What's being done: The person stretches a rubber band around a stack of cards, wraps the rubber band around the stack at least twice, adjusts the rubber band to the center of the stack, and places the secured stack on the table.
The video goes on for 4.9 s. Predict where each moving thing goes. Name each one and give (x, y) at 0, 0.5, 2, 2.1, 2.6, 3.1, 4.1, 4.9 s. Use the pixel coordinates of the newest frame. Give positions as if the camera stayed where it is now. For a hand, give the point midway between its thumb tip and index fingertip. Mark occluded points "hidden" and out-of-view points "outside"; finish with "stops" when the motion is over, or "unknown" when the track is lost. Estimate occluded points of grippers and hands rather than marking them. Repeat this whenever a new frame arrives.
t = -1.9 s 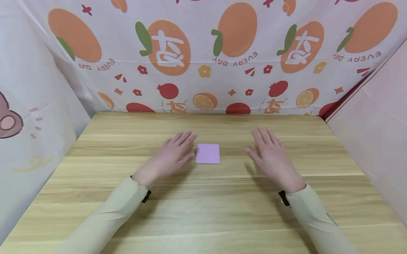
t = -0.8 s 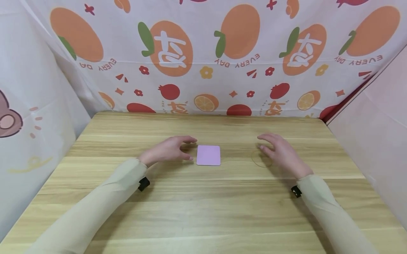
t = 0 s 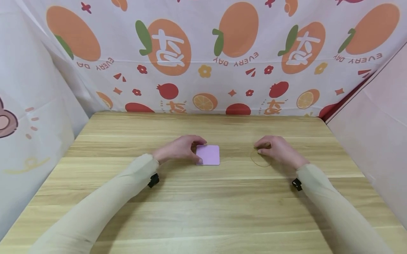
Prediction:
stack of pink cards: (208, 155) (207, 156) (207, 155) (207, 155) (207, 151) (208, 148) (209, 146) (213, 149)
thin tan rubber band: (260, 158) (260, 157) (260, 154) (260, 154) (258, 151) (246, 144) (231, 137) (225, 138)
left hand: (194, 153) (195, 157) (192, 152) (192, 152) (192, 148) (192, 145) (193, 142) (198, 144)
right hand: (246, 150) (246, 152) (245, 148) (246, 149) (244, 148) (235, 141) (218, 136) (212, 138)

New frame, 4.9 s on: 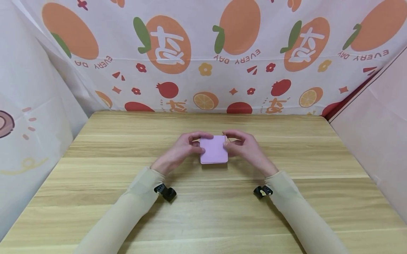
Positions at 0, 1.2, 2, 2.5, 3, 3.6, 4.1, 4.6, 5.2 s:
stack of pink cards: (214, 150) (216, 148) (210, 138) (206, 130) (202, 130) stops
thin tan rubber band: (226, 138) (225, 142) (220, 137) (217, 136) (210, 139) (218, 133) (213, 137) (212, 136) (210, 139)
left hand: (198, 144) (198, 148) (191, 139) (187, 133) (183, 134) stops
right hand: (213, 138) (213, 140) (209, 146) (204, 162) (194, 160) (208, 138) (206, 141) (202, 151) (194, 151)

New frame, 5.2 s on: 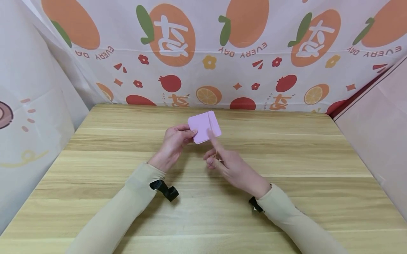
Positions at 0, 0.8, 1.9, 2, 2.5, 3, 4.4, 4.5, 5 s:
stack of pink cards: (205, 127) (204, 127) (209, 127) (212, 130) (215, 140) (218, 146) (213, 142) stops
thin tan rubber band: (213, 134) (216, 132) (219, 135) (221, 137) (228, 143) (230, 152) (221, 142) stops
left hand: (186, 130) (186, 128) (189, 128) (191, 130) (196, 139) (201, 146) (194, 140) stops
right hand: (196, 146) (208, 136) (215, 137) (216, 137) (215, 136) (211, 140) (219, 133) (221, 132) (223, 130)

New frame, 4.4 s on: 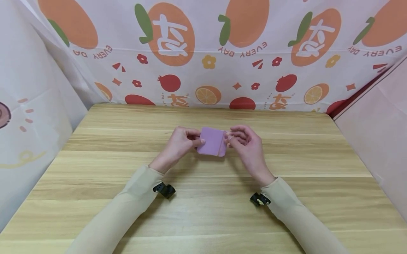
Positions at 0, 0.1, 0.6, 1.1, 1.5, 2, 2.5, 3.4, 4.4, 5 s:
stack of pink cards: (212, 142) (211, 141) (213, 141) (217, 143) (219, 145) (220, 146) (220, 147) (220, 147) (211, 136) (212, 136)
thin tan rubber band: (221, 143) (219, 142) (222, 142) (225, 144) (227, 146) (228, 146) (228, 147) (228, 148) (219, 136) (219, 136)
left hand: (194, 140) (193, 139) (194, 140) (198, 142) (200, 144) (200, 142) (201, 144) (201, 143) (191, 132) (191, 133)
right hand: (219, 133) (220, 133) (223, 130) (221, 130) (221, 133) (221, 133) (220, 135) (219, 132) (210, 149) (207, 150)

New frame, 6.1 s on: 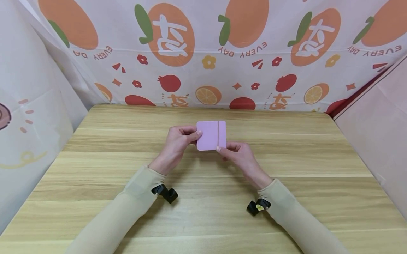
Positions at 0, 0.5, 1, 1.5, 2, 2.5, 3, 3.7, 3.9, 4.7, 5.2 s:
stack of pink cards: (212, 135) (212, 135) (212, 136) (216, 141) (220, 150) (221, 150) (214, 138) (211, 135) (212, 135) (213, 137) (217, 143)
thin tan rubber band: (218, 135) (218, 134) (218, 135) (223, 141) (225, 152) (226, 151) (219, 138) (215, 135) (216, 135) (216, 137) (221, 143)
left hand: (192, 131) (192, 132) (192, 132) (197, 138) (202, 145) (203, 144) (194, 135) (191, 132) (192, 133) (193, 134) (198, 140)
right hand: (207, 149) (206, 149) (205, 150) (217, 134) (216, 137) (217, 134) (215, 138) (206, 149) (205, 150) (207, 146) (216, 134)

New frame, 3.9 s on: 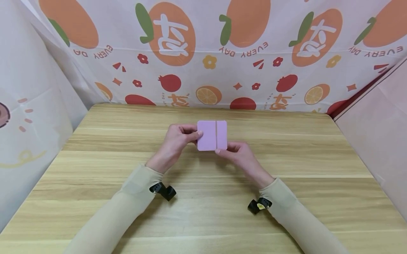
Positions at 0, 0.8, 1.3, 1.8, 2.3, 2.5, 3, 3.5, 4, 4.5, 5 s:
stack of pink cards: (212, 135) (213, 137) (217, 143) (221, 150) (223, 155) (222, 155) (218, 144) (214, 138) (215, 138) (216, 139) (212, 133)
thin tan rubber band: (216, 135) (217, 137) (221, 143) (224, 150) (226, 157) (226, 156) (221, 144) (216, 138) (216, 137) (217, 138) (212, 133)
left hand: (193, 133) (193, 134) (198, 140) (202, 146) (204, 150) (205, 149) (199, 140) (194, 135) (195, 134) (196, 134) (191, 129)
right hand: (205, 150) (207, 146) (216, 134) (217, 136) (214, 141) (214, 140) (217, 136) (208, 148) (206, 153) stops

